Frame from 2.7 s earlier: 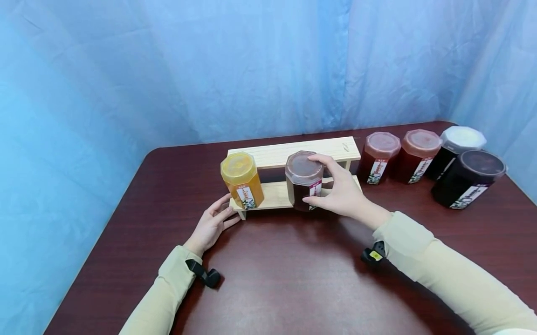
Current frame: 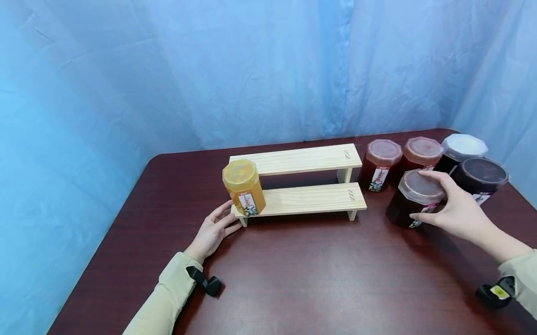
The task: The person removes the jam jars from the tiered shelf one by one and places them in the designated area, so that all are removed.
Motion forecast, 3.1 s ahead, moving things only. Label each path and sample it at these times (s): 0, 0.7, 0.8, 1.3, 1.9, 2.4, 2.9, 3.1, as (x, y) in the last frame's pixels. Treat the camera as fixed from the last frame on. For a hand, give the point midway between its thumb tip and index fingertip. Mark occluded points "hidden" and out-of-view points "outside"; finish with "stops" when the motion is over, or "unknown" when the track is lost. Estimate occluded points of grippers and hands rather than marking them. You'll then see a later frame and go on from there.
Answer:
dark brown jam jar with pink label: (415, 198) (419, 195) (420, 195) (422, 193) (426, 188) stops
right hand: (419, 194) (425, 190) (426, 190) (428, 188) (430, 182) (431, 182) (431, 183) (428, 185)

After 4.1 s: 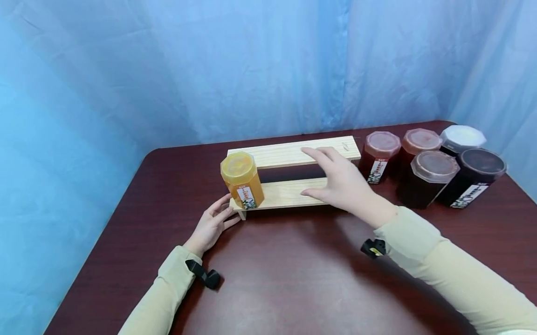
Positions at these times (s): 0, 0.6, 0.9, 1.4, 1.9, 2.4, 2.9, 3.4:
yellow jam jar: (243, 181) (243, 181) (243, 181) (240, 180) (240, 181) (250, 184) (270, 186) (292, 184)
right hand: (307, 172) (259, 175) (247, 181) (243, 181) (242, 181) (253, 184) (271, 186) (293, 184)

